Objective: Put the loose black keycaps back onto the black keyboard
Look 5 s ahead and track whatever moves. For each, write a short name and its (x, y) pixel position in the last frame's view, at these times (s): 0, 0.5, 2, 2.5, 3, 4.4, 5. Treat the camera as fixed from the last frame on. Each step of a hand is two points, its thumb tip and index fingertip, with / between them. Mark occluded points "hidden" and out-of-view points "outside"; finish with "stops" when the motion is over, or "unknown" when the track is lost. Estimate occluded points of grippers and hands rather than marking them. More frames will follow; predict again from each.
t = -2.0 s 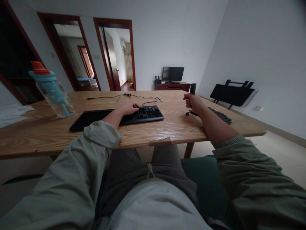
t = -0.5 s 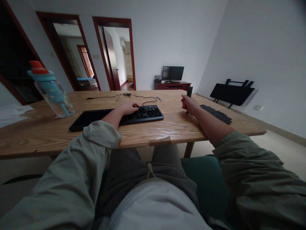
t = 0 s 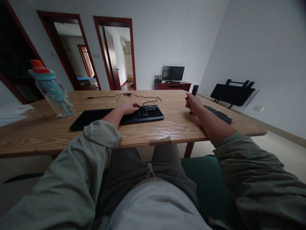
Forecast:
black keycap puller tool: (194, 92) (191, 79) (161, 93) (159, 93) (156, 93) (158, 91) (155, 93)
right hand: (187, 93)/(188, 97) (179, 79)/(180, 87) (152, 95)/(155, 100) unknown

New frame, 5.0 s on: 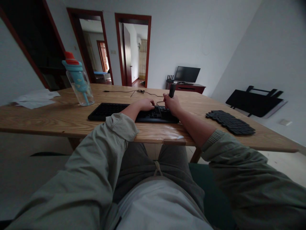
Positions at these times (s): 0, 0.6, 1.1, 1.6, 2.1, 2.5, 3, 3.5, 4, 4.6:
black keycap puller tool: (172, 91) (165, 92) (182, 88) (232, 92) (228, 98) (226, 98) (214, 106) (211, 114) (219, 101) (180, 88)
right hand: (163, 94)/(165, 100) (160, 93)/(163, 101) (172, 87)/(175, 94) (218, 91)/(220, 99) (213, 96)/(216, 103) (214, 99)/(215, 104) (210, 114)/(212, 114) (209, 122)/(210, 120) (212, 108)/(216, 108) (169, 86)/(170, 95)

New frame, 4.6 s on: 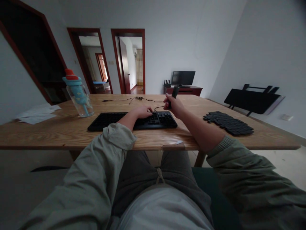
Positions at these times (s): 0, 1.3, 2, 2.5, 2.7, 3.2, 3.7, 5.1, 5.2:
left hand: (151, 115)/(152, 113) (159, 116)/(160, 115) stops

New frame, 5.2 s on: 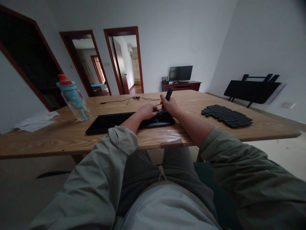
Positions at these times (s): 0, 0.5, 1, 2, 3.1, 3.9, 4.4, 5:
left hand: (157, 113)/(158, 113) (157, 113)/(159, 111) (158, 115)/(159, 116) (148, 110)/(151, 109) (157, 115)/(158, 115) (158, 115)/(158, 114) (158, 115)/(158, 114) (152, 111)/(152, 111)
right hand: (160, 94)/(161, 104) (159, 95)/(161, 105) (160, 101)/(162, 106) (156, 100)/(158, 105) (157, 98)/(160, 106) (158, 99)/(162, 106) (159, 105)/(161, 107) (157, 99)/(159, 103)

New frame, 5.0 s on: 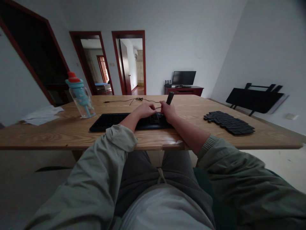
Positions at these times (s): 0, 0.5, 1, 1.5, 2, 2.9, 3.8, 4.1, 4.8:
black keycap puller tool: (169, 99) (165, 97) (161, 98) (172, 95) (212, 95) (229, 100) (227, 102) (228, 101) (225, 103)
right hand: (161, 101)/(162, 106) (160, 101)/(160, 105) (157, 102)/(155, 107) (166, 99)/(165, 102) (199, 97)/(203, 102) (216, 103)/(220, 106) (213, 106)/(214, 110) stops

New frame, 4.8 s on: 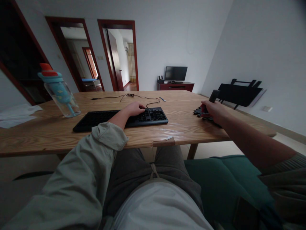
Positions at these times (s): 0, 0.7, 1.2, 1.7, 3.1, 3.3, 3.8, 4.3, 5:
black keycap puller tool: (213, 98) (216, 95) (163, 88) (165, 93) (164, 96) (164, 96) (164, 96) (160, 96) (160, 96)
left hand: (143, 111)/(146, 111) (143, 111)/(146, 111) (144, 111)/(146, 111) (154, 114)/(153, 110) (148, 114)/(150, 113) (149, 114)/(150, 113) (149, 114)/(150, 113) (148, 114)/(150, 115) (147, 112)/(149, 111)
right hand: (201, 103)/(202, 106) (203, 97)/(205, 100) (154, 88)/(157, 98) (158, 89)/(156, 101) (153, 95)/(156, 105) (153, 95)/(156, 105) (153, 95)/(156, 105) (150, 98)/(154, 105) (151, 101)/(154, 105)

